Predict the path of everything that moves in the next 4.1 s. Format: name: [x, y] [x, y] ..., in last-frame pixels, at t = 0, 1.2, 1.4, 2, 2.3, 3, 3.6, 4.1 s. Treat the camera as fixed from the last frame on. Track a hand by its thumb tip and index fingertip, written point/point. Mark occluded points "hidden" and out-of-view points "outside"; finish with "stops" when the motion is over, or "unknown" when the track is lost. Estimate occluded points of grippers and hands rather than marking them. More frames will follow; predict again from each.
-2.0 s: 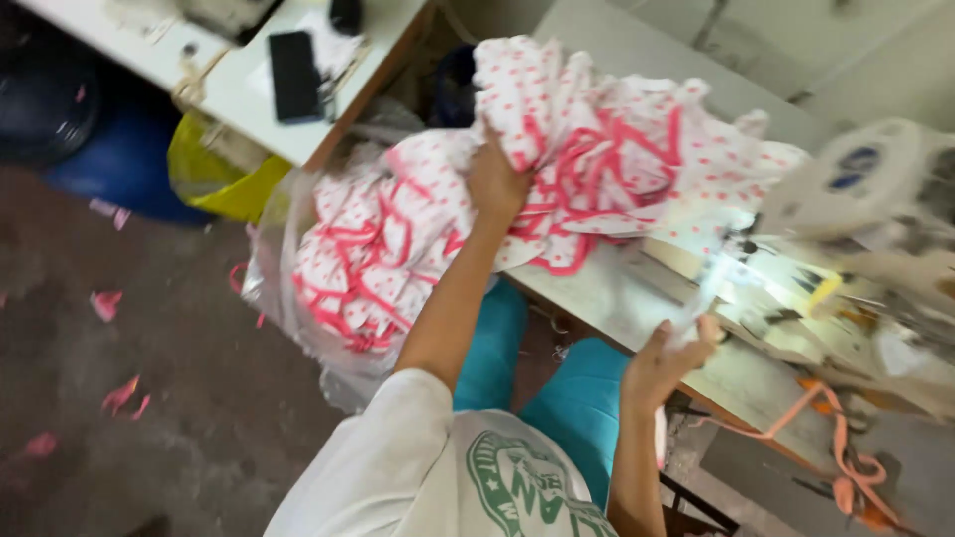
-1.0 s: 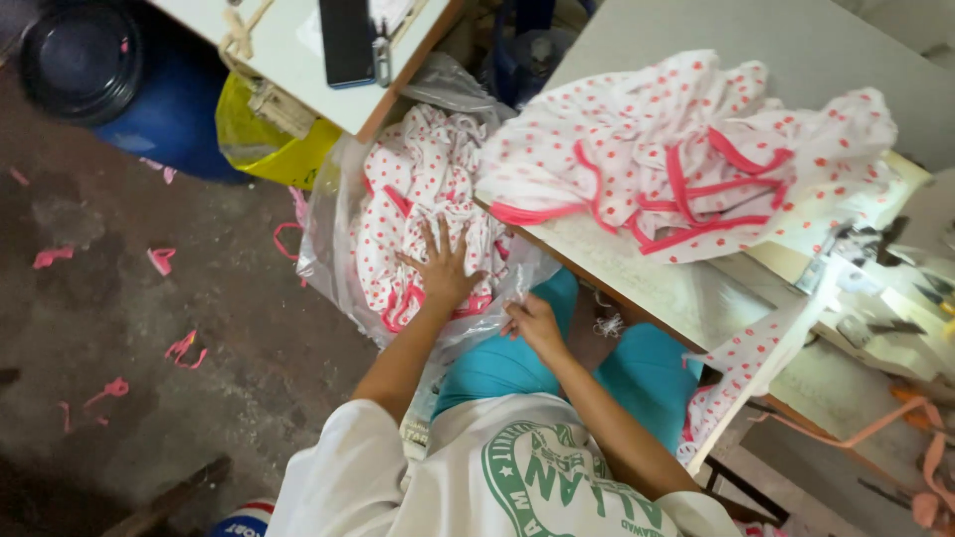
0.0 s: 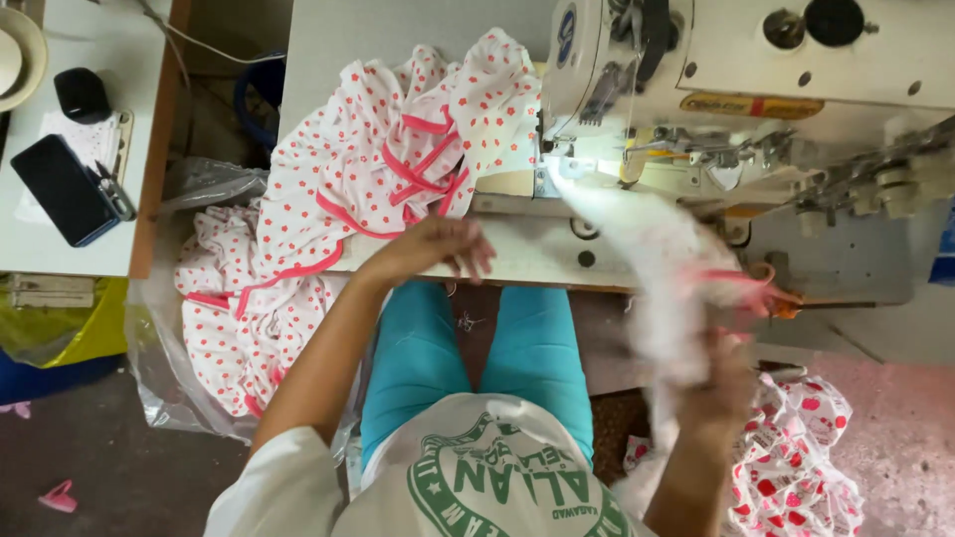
pink-dotted white garment with pink trim: [671, 276] [510, 287] [513, 289] [501, 237] [499, 229] [508, 214] [504, 210] [502, 164]
left hand: [473, 228]/[486, 260] [480, 193]/[473, 190] [487, 198]/[475, 191] [488, 116]/[470, 119] [490, 99]/[473, 103] [471, 235]/[453, 232] [469, 126]/[458, 136] [453, 60]/[448, 77]
right hand: [647, 360]/[686, 337] [568, 309]/[543, 316] [561, 309]/[544, 324] [545, 259]/[543, 286] [548, 245]/[546, 272] [550, 219]/[538, 241] [550, 271]/[536, 295] [549, 244]/[545, 273]

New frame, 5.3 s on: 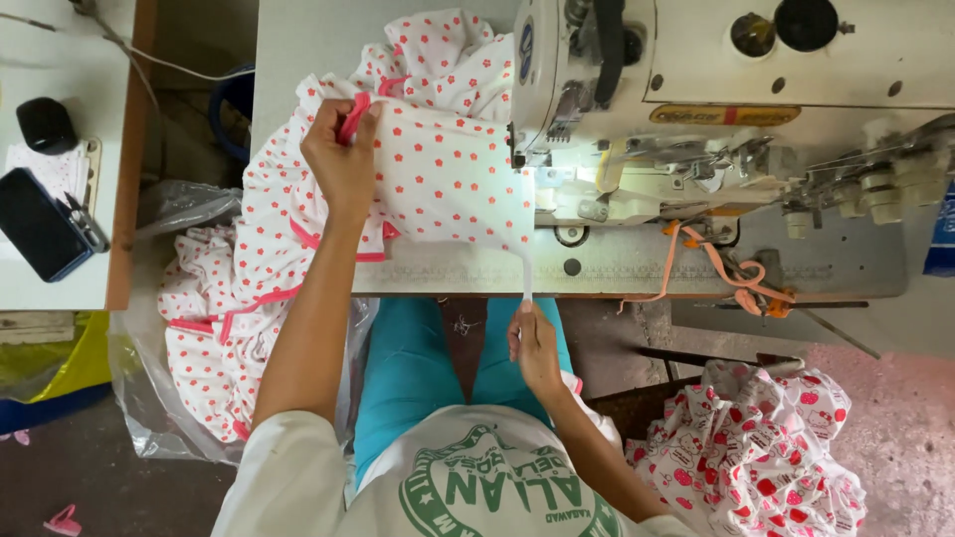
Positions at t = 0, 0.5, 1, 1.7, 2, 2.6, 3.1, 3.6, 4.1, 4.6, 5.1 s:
pink-dotted white garment with pink trim: [445, 164] [460, 142] [435, 158] stops
pink-dotted white garment with pink trim: [589, 410] [542, 346] [538, 376] [488, 284] [490, 321] [503, 315] [509, 316] [508, 316] [502, 307] stops
left hand: [376, 106]/[363, 119] [431, 107]/[412, 105] [546, 297]/[542, 263] [438, 175]/[439, 177] [468, 193]/[449, 205] [487, 210]/[472, 223] [508, 223]/[477, 203] [506, 222]/[496, 201] [499, 203]/[491, 193] [483, 221]/[473, 226] [498, 211]/[480, 209]
right hand: [527, 305]/[513, 336] [543, 246]/[519, 252] [572, 412]/[585, 424] [550, 268]/[539, 270] [541, 330]/[537, 337] [534, 258]/[533, 264] [536, 263]/[534, 263] [549, 259]/[551, 240] [529, 278]/[510, 287] [521, 312]/[508, 316] [525, 328]/[510, 327]

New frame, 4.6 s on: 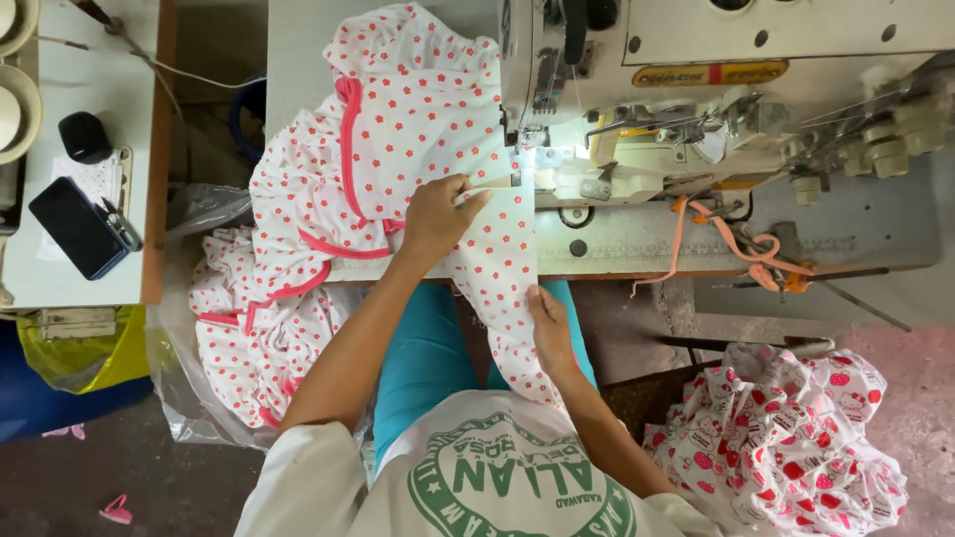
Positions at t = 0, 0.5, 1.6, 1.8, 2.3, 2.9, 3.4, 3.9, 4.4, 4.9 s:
pink-dotted white garment with pink trim: [500, 283] [502, 285] [497, 261] [492, 261] [483, 239] [482, 226] [478, 229] [475, 199] [458, 167] [459, 161]
left hand: [487, 200]/[477, 206] [499, 187]/[483, 188] [484, 142]/[471, 142] [484, 138]/[471, 137] [494, 113]/[470, 112] [475, 67]/[448, 70] [423, 229]/[417, 237] [419, 156]/[407, 164] [414, 65]/[397, 89] [453, 261]/[428, 242]
right hand: [531, 292]/[518, 297] [535, 308]/[521, 308] [535, 267]/[522, 285] [530, 262]/[516, 280] [523, 243]/[528, 273] [527, 221]/[530, 250] [532, 225]/[519, 247] [537, 246]/[516, 253] [534, 257]/[533, 286] [532, 214]/[522, 240]

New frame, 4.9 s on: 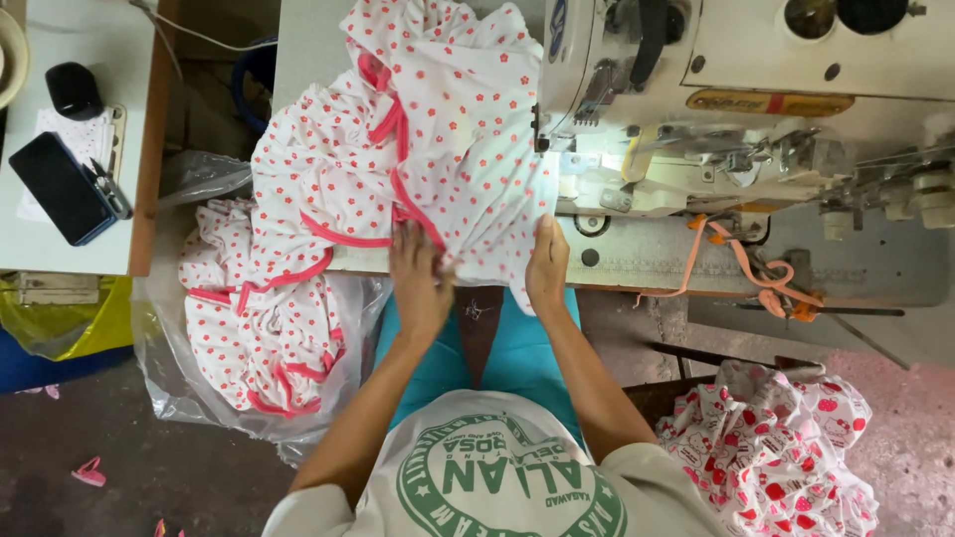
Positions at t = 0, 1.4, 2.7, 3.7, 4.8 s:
pink-dotted white garment with pink trim: [477, 164] [471, 123] [379, 74] stops
pink-dotted white garment with pink trim: hidden [566, 367] [542, 322] [504, 302] [498, 233]
left hand: [459, 264]/[434, 242] [445, 72]/[421, 63] [528, 258]/[514, 247] [495, 195]/[482, 189] [486, 59]/[453, 30]
right hand: [546, 223]/[532, 248] [562, 254]/[548, 252] [562, 240]/[560, 238] [553, 312]/[539, 335] [542, 240]/[540, 268]

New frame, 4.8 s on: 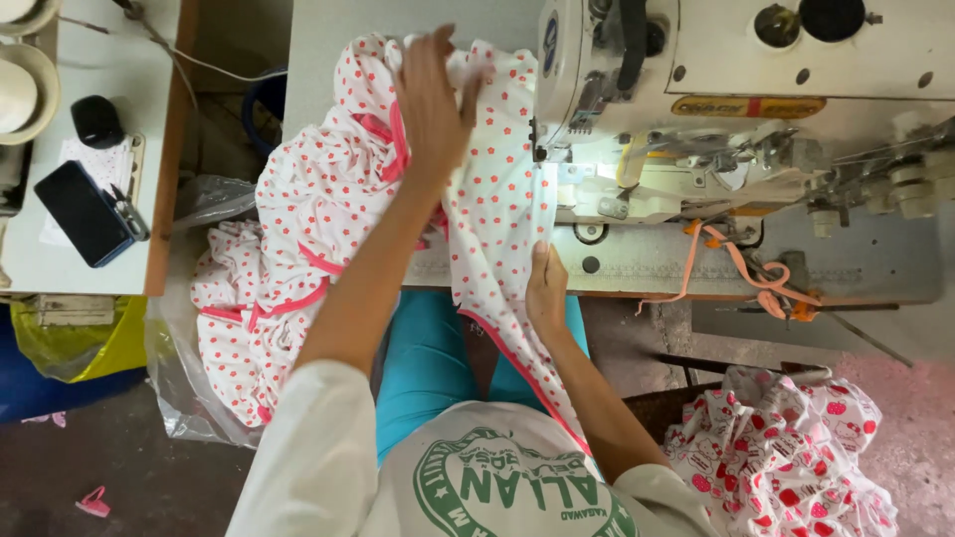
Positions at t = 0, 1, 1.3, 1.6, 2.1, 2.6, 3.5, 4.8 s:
pink-dotted white garment with pink trim: [500, 239] [487, 218] [484, 195] [481, 189] [472, 173] [473, 137] [437, 138] [437, 138]
pink-dotted white garment with pink trim: hidden hidden hidden hidden hidden [567, 382] [538, 345] [522, 313]
left hand: [485, 75]/[454, 49] [421, 130]/[413, 143] [432, 147]/[393, 122] [440, 273]/[434, 259] [398, 184]/[396, 185] [397, 109]/[396, 117] [507, 241]/[503, 220] [538, 197]/[530, 197]
right hand: [542, 245]/[542, 272] [546, 279]/[526, 291] [544, 254]/[528, 271] [546, 239]/[530, 257] [543, 333]/[529, 367] [550, 253]/[532, 287] [619, 411]/[612, 415] [552, 242]/[549, 244]

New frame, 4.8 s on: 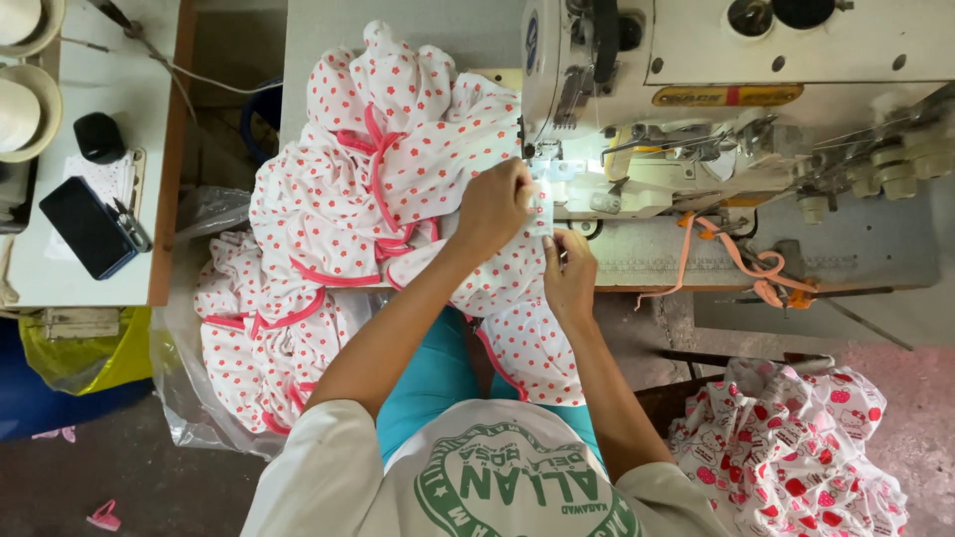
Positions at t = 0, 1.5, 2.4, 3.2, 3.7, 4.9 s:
pink-dotted white garment with pink trim: [519, 306] [513, 280] [495, 247] [487, 225] [481, 207] [472, 182]
left hand: [531, 191]/[523, 190] [491, 176]/[478, 177] [503, 122]/[478, 121] [433, 252]/[417, 245] [413, 146]/[407, 161] [391, 193]/[390, 199]
right hand: [546, 235]/[543, 237] [569, 287]/[545, 302] [540, 257]/[539, 284] [545, 227]/[529, 236] [543, 280]/[524, 298] [552, 314]/[540, 341]

